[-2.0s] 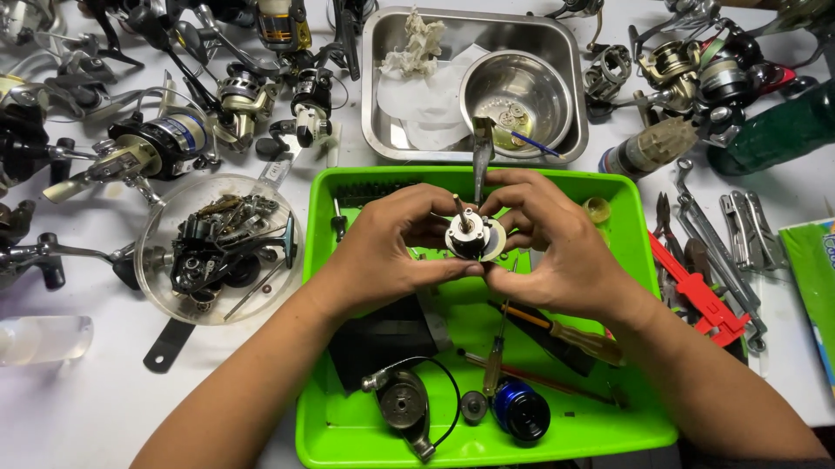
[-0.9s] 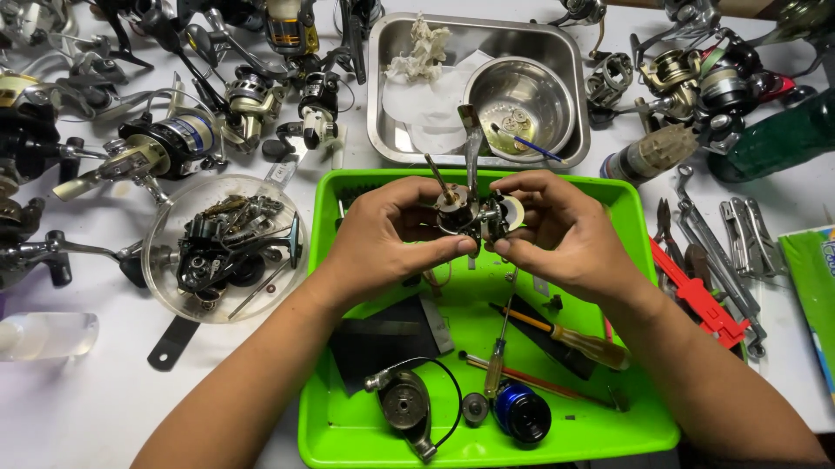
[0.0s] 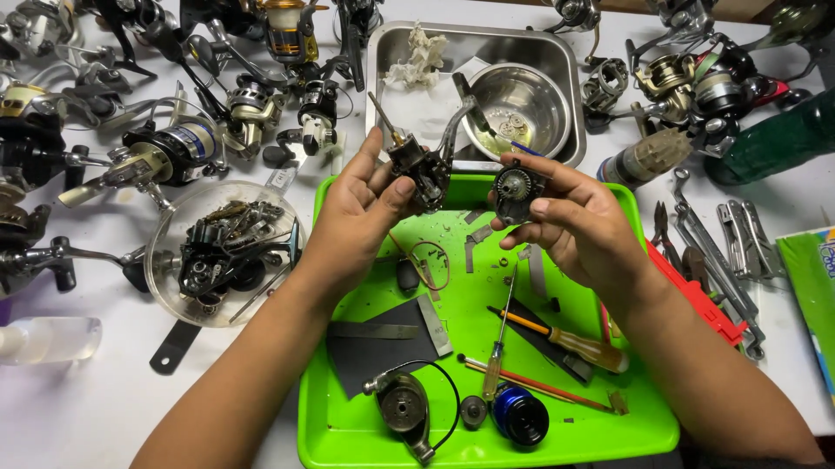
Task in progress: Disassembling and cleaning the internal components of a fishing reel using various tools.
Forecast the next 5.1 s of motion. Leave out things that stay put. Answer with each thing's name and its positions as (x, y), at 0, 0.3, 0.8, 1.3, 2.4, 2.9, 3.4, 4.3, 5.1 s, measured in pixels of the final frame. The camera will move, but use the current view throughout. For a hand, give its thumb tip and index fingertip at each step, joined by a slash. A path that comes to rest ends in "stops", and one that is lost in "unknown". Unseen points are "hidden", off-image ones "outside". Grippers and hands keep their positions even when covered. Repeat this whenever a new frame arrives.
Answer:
dark fishing reel body with metal foot: (423, 169) (391, 150) (389, 189) (396, 223) (402, 237) (405, 250) stops
reel side cover with drive gear: (517, 190) (529, 177) (543, 163) (540, 159) (528, 179) (516, 185) (507, 191) (509, 188) (512, 183)
left hand: (394, 183)/(370, 136) (373, 166)/(341, 119) (364, 199)/(320, 140) (378, 230)/(338, 168) (381, 230)/(347, 158) (465, 165)/(481, 114) (483, 162)/(510, 115) (462, 181)/(510, 140) (500, 201)/(520, 144)
right hand: (538, 209)/(510, 158) (551, 195)/(525, 146) (561, 183)/(538, 129) (555, 180)/(539, 125) (545, 199)/(523, 143) (542, 195)/(527, 158) (537, 197)/(511, 156) (535, 196)/(513, 153) (542, 181)/(523, 150)

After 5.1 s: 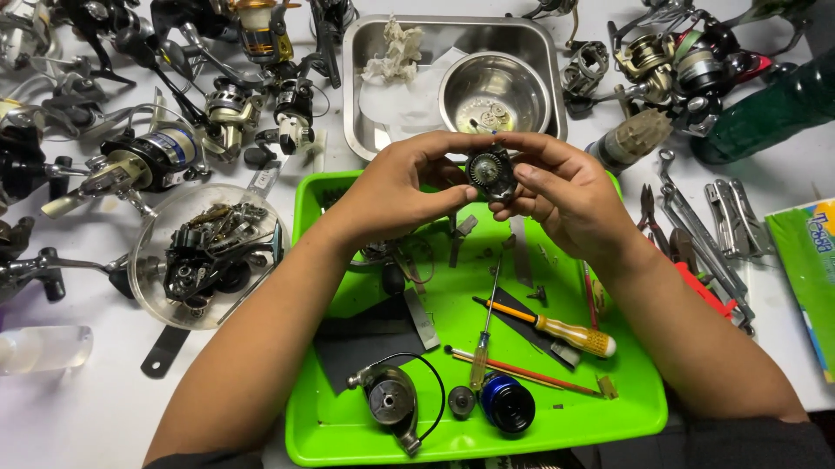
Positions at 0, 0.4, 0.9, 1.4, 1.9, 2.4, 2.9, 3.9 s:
dark fishing reel body with metal foot: (378, 248) (378, 248) (378, 248) (378, 248) (382, 239) (471, 193) (496, 213) (448, 172)
reel side cover with drive gear: (489, 172) (490, 173) (510, 196) (486, 216) hidden hidden hidden (506, 206)
left hand: (477, 190)/(495, 131) (478, 203)/(489, 130) (424, 115)/(400, 43) (365, 92)/(341, 42) (362, 99)/(348, 51) (363, 97)/(325, 30) (426, 143)/(509, 166) (433, 135)/(468, 129)
right hand: (521, 168)/(501, 138) (519, 168)/(498, 142) (531, 187)/(513, 172) (478, 196)/(472, 182) (458, 208)/(453, 207) (549, 122)/(531, 121) (548, 132)/(537, 126) (560, 330)/(585, 319)

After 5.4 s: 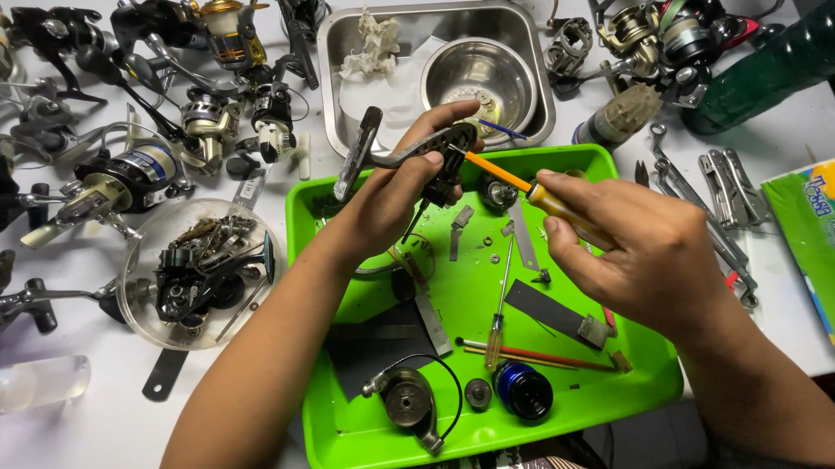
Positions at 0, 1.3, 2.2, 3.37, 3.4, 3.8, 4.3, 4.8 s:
dark fishing reel body with metal foot: (437, 167) (437, 180) (425, 158) (405, 208) stops
orange-shaft screwdriver with yellow handle: (548, 199) (553, 210) (542, 187) (505, 218) (504, 218) (508, 219) stops
left hand: (437, 157)/(475, 110) (458, 178)/(485, 123) (441, 162)/(458, 113) (415, 210)/(421, 167) (414, 211)/(420, 167) (414, 217)/(429, 172) (414, 216)/(430, 167) (413, 215)/(428, 164)
right hand: (550, 223)/(544, 176) (543, 220)/(541, 195) (535, 200)/(534, 170) (505, 231)/(498, 197) (508, 229)/(497, 200) (514, 226)/(514, 191) (517, 239)/(521, 174) (518, 240)/(504, 186)

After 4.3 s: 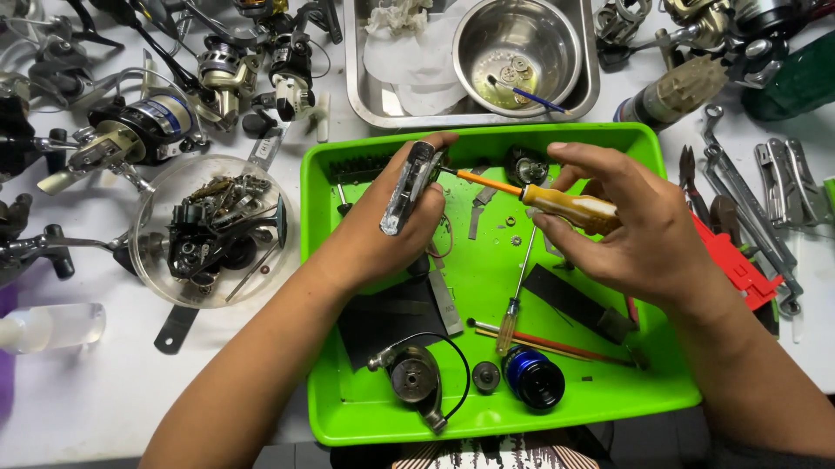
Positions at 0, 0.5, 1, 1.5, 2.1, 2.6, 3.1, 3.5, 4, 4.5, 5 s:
dark fishing reel body with metal foot: (423, 176) (422, 177) (422, 178) (433, 196) (432, 191) (432, 191) (433, 189) (432, 187) (435, 183) (433, 182) (415, 158)
orange-shaft screwdriver with yellow handle: (540, 198) (538, 199) (544, 196) (559, 196) (556, 197) (557, 197) (556, 196) (557, 198) (530, 183) (491, 161) (504, 165)
left hand: (432, 188)/(454, 135) (431, 187)/(452, 133) (432, 188)/(453, 132) (449, 209)/(465, 138) (443, 202)/(473, 139) (444, 202)/(473, 139) (449, 199)/(468, 135) (444, 198)/(466, 132) (440, 204)/(467, 134) (439, 203)/(453, 124) (425, 184)/(437, 108)
right hand: (541, 221)/(555, 150) (543, 222)/(534, 162) (543, 211)/(534, 182) (563, 207)/(551, 184) (559, 207)/(546, 183) (562, 209)/(548, 185) (549, 210)/(534, 167) (549, 206)/(535, 184) (476, 189)/(490, 178) (454, 168)/(449, 167) (473, 181)/(471, 181)

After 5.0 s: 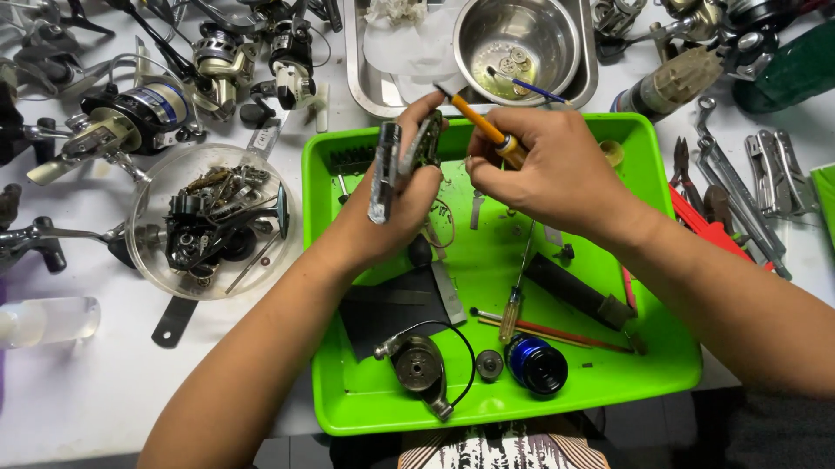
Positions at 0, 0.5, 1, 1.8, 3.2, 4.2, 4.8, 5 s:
dark fishing reel body with metal foot: (420, 146) (406, 129) (424, 141) (457, 214) (493, 210) stops
orange-shaft screwdriver with yellow handle: (511, 151) (571, 171) (578, 277) (599, 263) stops
left hand: (431, 172)/(442, 95) (414, 146)/(401, 77) (428, 159)/(414, 82) (460, 223)/(480, 208) (489, 232)/(453, 232) (487, 232)/(459, 226) (478, 223)/(489, 205) (477, 217)/(491, 195)
right hand: (479, 169)/(476, 169) (551, 185)/(537, 168) (569, 293)/(568, 267) (449, 193)/(447, 177) (477, 163)/(474, 163) (483, 164)/(490, 171) (488, 155)/(473, 161) (489, 148)/(478, 154)

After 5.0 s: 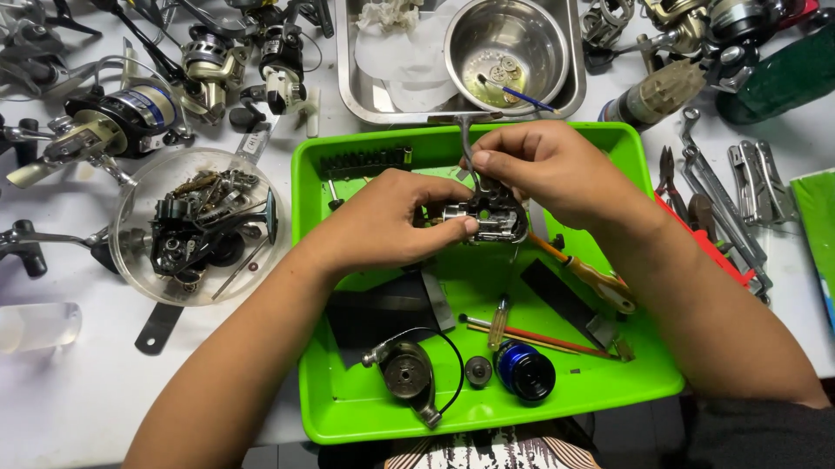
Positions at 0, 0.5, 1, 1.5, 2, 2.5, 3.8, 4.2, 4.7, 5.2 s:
dark fishing reel body with metal foot: (487, 218) (504, 188) (471, 154) (454, 133) (454, 134) (459, 138) (460, 140) (472, 160) (499, 200) (501, 204)
curved dark reel rear guard: hidden (523, 204) (498, 148) (479, 121) (476, 120) (481, 124) (480, 128) (553, 64) (548, 82) (550, 70)
left hand: (467, 225)/(481, 204) (488, 191)/(496, 171) (470, 178)/(455, 123) (457, 162)/(438, 107) (455, 162)/(441, 112) (461, 172)/(448, 113) (456, 170)/(453, 118) (466, 185)/(465, 135) (483, 191)/(495, 176) (485, 193)/(497, 183)
right hand: (480, 157)/(469, 162) (495, 133)/(481, 137) (495, 124)/(495, 154) (479, 151)/(468, 135) (483, 146)/(473, 144) (487, 150)/(476, 152) (495, 148)/(483, 129) (536, 108)/(526, 80) (533, 106)/(530, 87) (538, 94)/(531, 63)

